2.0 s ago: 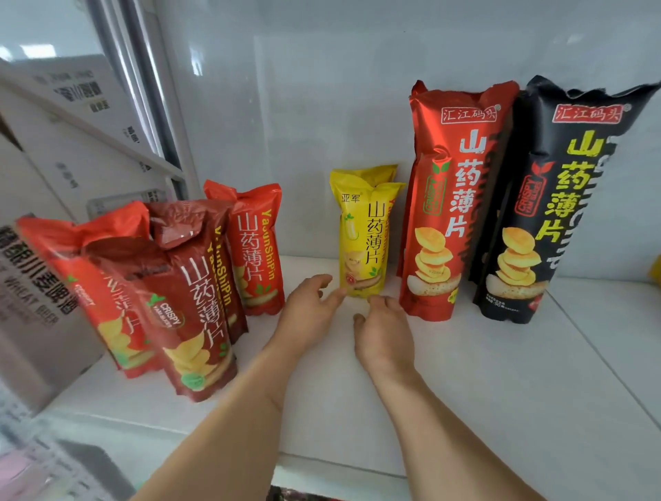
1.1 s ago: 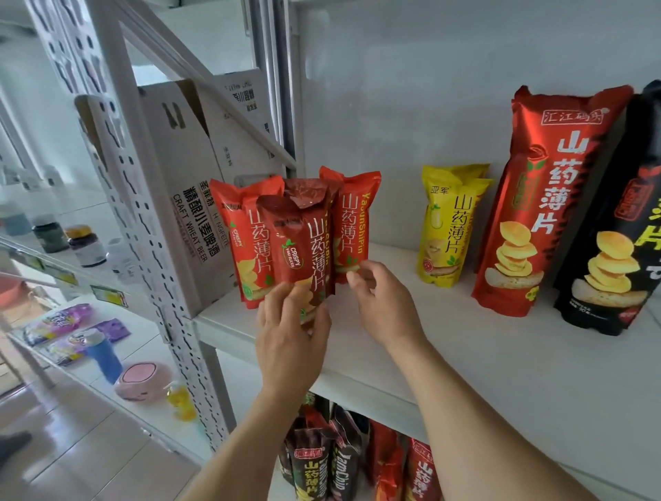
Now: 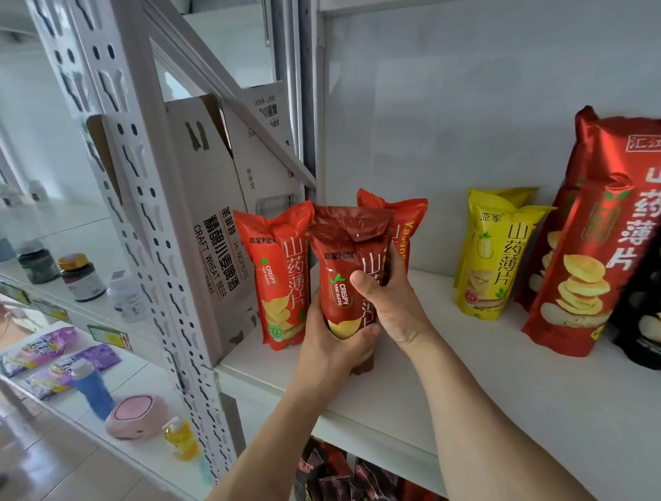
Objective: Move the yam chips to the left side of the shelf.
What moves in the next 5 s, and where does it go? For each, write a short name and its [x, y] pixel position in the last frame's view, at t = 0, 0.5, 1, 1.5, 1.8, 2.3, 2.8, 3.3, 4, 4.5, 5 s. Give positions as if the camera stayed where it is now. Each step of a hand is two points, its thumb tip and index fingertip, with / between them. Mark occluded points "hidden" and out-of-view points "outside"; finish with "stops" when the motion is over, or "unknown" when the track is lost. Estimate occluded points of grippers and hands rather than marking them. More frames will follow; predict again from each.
pair of dark red yam chip bags: [349, 284] [422, 309] [519, 319] [523, 315] stops
small bright red yam chip bag: [279, 276] [279, 276] [279, 276] [279, 276] [279, 276] [279, 276] [311, 266] [368, 260] [379, 257] [405, 249] [423, 243]
small bright red yam chip bag: [401, 227] [401, 227] [401, 227] [401, 227] [401, 227] [401, 227] [384, 254] [405, 244] [412, 210] [430, 195] [445, 192]
left hand: [380, 329]/[342, 285] [449, 369]/[406, 304] [539, 384]/[508, 321] [511, 391]/[472, 329] [425, 367]/[413, 339] [309, 306]/[243, 273] [319, 282]/[312, 266] [370, 276]/[367, 260] [375, 246]/[387, 234] [413, 253]/[411, 239] [431, 248]/[424, 236]
right hand: [345, 277]/[364, 232] [421, 296]/[430, 253] [533, 306]/[539, 257] [523, 348]/[549, 308] [501, 390]/[521, 395] [373, 306]/[412, 299] [377, 264]/[401, 256] [414, 249]/[404, 244] [360, 305]/[424, 274] [388, 296]/[412, 280] [408, 288]/[430, 277]

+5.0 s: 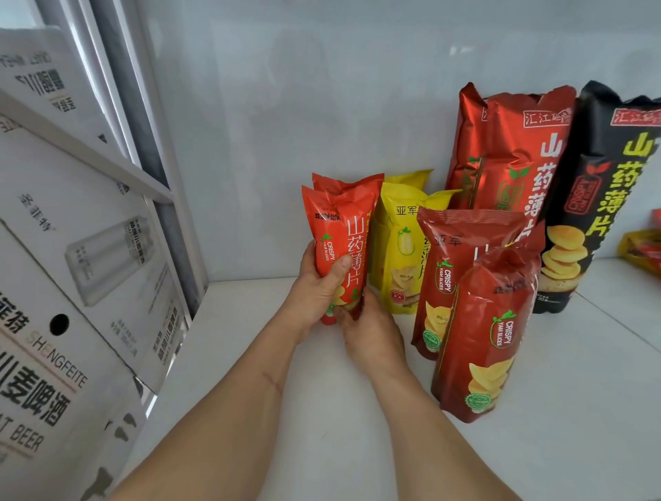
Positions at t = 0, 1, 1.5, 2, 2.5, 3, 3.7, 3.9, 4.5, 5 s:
pair of dark red yam chip bags: [481, 315] [481, 315] [481, 315] [478, 315] [471, 311] [477, 312] [406, 347] [404, 346] [385, 325] [366, 309]
small bright red yam chip bag: [341, 251] [351, 243] [355, 246] stops
small bright red yam chip bag: [351, 186] [331, 176] stops
left hand: [353, 256]/[335, 240] [352, 275]/[320, 261] [373, 363]/[358, 341] [484, 328]/[426, 299] [526, 317]/[428, 253] [569, 314]/[447, 236] [496, 380]/[373, 282] [482, 389]/[353, 289] [448, 364]/[362, 305] [399, 349]/[360, 302]
right hand: [334, 307]/[351, 285] [355, 318]/[372, 301] [396, 423]/[392, 400] [487, 431]/[520, 375] [454, 398]/[471, 313] [467, 409]/[477, 307] [407, 498]/[404, 349] [418, 467]/[416, 384] [400, 423]/[385, 358] [360, 405]/[364, 308]

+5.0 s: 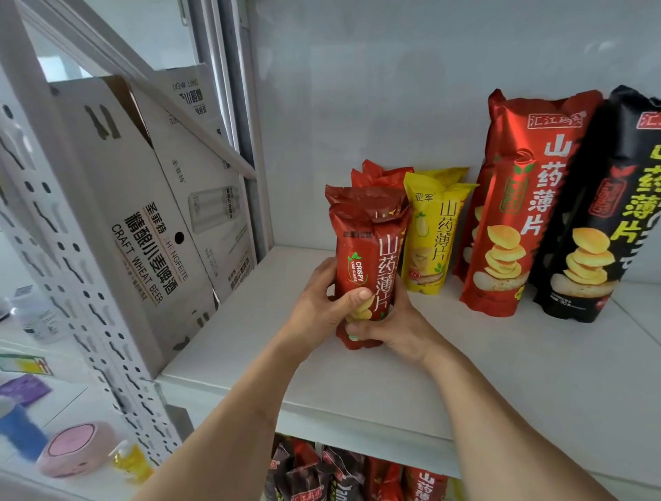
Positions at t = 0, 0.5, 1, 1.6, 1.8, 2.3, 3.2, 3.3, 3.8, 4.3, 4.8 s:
pair of dark red yam chip bags: [368, 267] [338, 252] [328, 236] [332, 232] [332, 231] [330, 229] [338, 225] [336, 225] [336, 225] [333, 225] [327, 224]
left hand: [372, 287]/[357, 255] [336, 268]/[327, 244] [321, 248]/[319, 232] [317, 244]/[322, 231] [315, 243]/[321, 234] [312, 228]/[326, 224] [325, 236]/[334, 229] [320, 223]/[333, 222] [304, 159]/[335, 179] [327, 172]/[329, 177] [313, 181]/[307, 172]
right hand: [347, 332]/[369, 267] [304, 305]/[339, 254] [299, 285]/[329, 247] [307, 286]/[336, 269] [313, 283]/[337, 273] [311, 273]/[338, 253] [315, 270]/[349, 249] [316, 268]/[351, 250] [318, 267]/[352, 249] [315, 264]/[349, 246] [313, 264]/[349, 244]

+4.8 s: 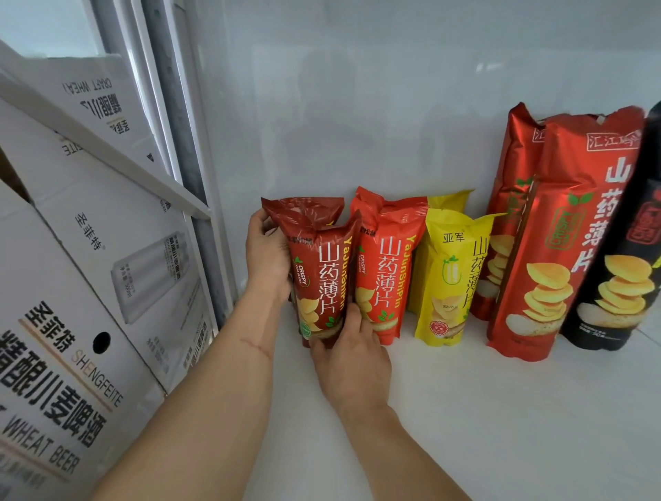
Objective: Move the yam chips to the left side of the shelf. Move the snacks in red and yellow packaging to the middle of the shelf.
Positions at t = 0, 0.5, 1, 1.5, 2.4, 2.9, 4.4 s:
pair of dark red yam chip bags: [318, 272] [321, 269] [318, 268] [325, 291] stops
left hand: [294, 219]/[286, 207] [298, 212]/[291, 206] [278, 259]/[303, 266] [335, 359]/[326, 347] outside outside outside
right hand: [311, 331]/[351, 296] [314, 323]/[355, 286] [310, 322]/[351, 288] [381, 370]/[382, 357] outside outside outside

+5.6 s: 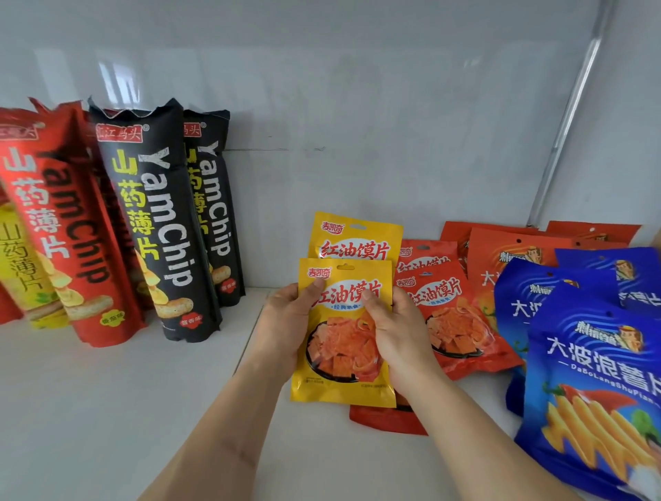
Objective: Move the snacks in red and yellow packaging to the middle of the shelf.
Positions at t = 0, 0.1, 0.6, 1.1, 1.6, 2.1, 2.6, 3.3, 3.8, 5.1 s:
pair of yellow snack packets: [347, 312] [347, 310] [279, 302] [262, 304] [258, 315] stops
pair of red snack packets: [449, 310] [449, 310] [449, 310] [449, 310] [449, 310] [437, 312] [434, 311] [436, 319] [463, 329] [448, 267]
pair of red snack packets: [390, 416] [390, 416] [390, 416] [390, 416] [390, 416] [390, 416] [390, 416] [390, 416] [385, 363] [407, 371]
left hand: [327, 276]/[334, 286] [320, 275]/[327, 290] [260, 305]/[251, 316] [257, 311]/[249, 324] [323, 301]/[319, 306] [404, 282]/[388, 281] [413, 276]/[419, 274] [391, 274]/[397, 277] [376, 316]/[350, 307] [397, 323]/[396, 326]
right hand: [364, 284]/[363, 281] [363, 282]/[363, 281] [300, 280]/[298, 286] [284, 285]/[293, 286] [390, 271]/[391, 269] [448, 300]/[476, 291] [449, 289]/[471, 284] [454, 285]/[451, 293] [491, 306]/[481, 307] [473, 284]/[454, 288]

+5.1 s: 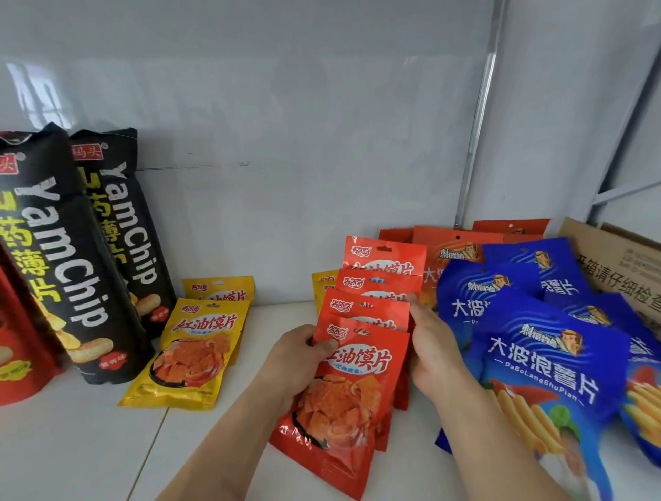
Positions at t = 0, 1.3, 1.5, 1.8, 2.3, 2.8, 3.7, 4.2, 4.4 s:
pair of red snack packets: [382, 274] [356, 266] [360, 261] [378, 259] [396, 267] [398, 269] [372, 272] [326, 287] [296, 287]
pair of red snack packets: [346, 384] [347, 375] [351, 374] [388, 371] [400, 371] [402, 373] [392, 383] [360, 395] [339, 392]
pair of yellow snack packets: [325, 287] [325, 287] [325, 287] [325, 287] [325, 287] [338, 315] [274, 341] [224, 369] [196, 384]
left hand: [337, 335]/[337, 337] [332, 321]/[320, 333] [334, 320]/[322, 332] [351, 315]/[341, 330] [334, 296]/[335, 307] [334, 293]/[337, 298] [240, 313]/[245, 303] [192, 339]/[204, 327] [163, 349]/[179, 337]
right hand: [404, 289]/[389, 294] [383, 296]/[372, 293] [370, 317]/[370, 299] [394, 314]/[392, 301] [410, 316]/[407, 304] [409, 317]/[406, 308] [387, 320]/[386, 310] [356, 330]/[356, 315] [338, 330]/[337, 317]

